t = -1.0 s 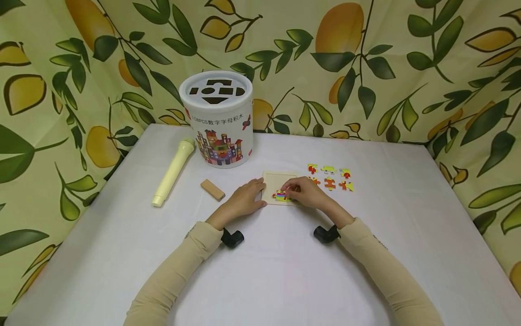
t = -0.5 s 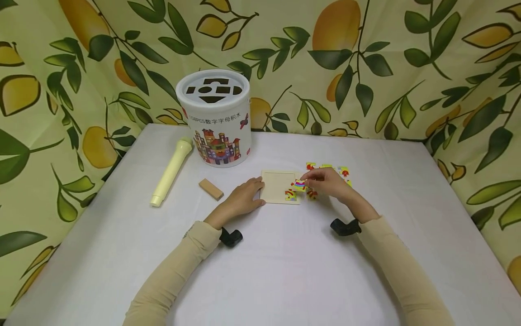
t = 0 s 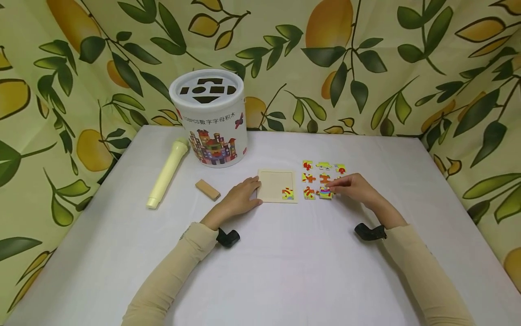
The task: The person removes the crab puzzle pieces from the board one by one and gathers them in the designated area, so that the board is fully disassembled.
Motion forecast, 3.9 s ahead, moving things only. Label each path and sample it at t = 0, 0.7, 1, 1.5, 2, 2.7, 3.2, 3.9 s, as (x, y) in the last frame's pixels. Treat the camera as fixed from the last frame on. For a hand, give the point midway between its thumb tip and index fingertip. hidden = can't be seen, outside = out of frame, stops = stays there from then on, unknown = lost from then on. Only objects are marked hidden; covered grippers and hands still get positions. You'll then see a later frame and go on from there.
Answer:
yellow and red corner puzzle piece: (287, 193) (287, 193) (287, 193) (286, 193) (286, 192) (288, 192) (320, 180) (346, 195)
right hand: (333, 189) (333, 190) (312, 188) (289, 192) (290, 192) (292, 190) (325, 178) (353, 190)

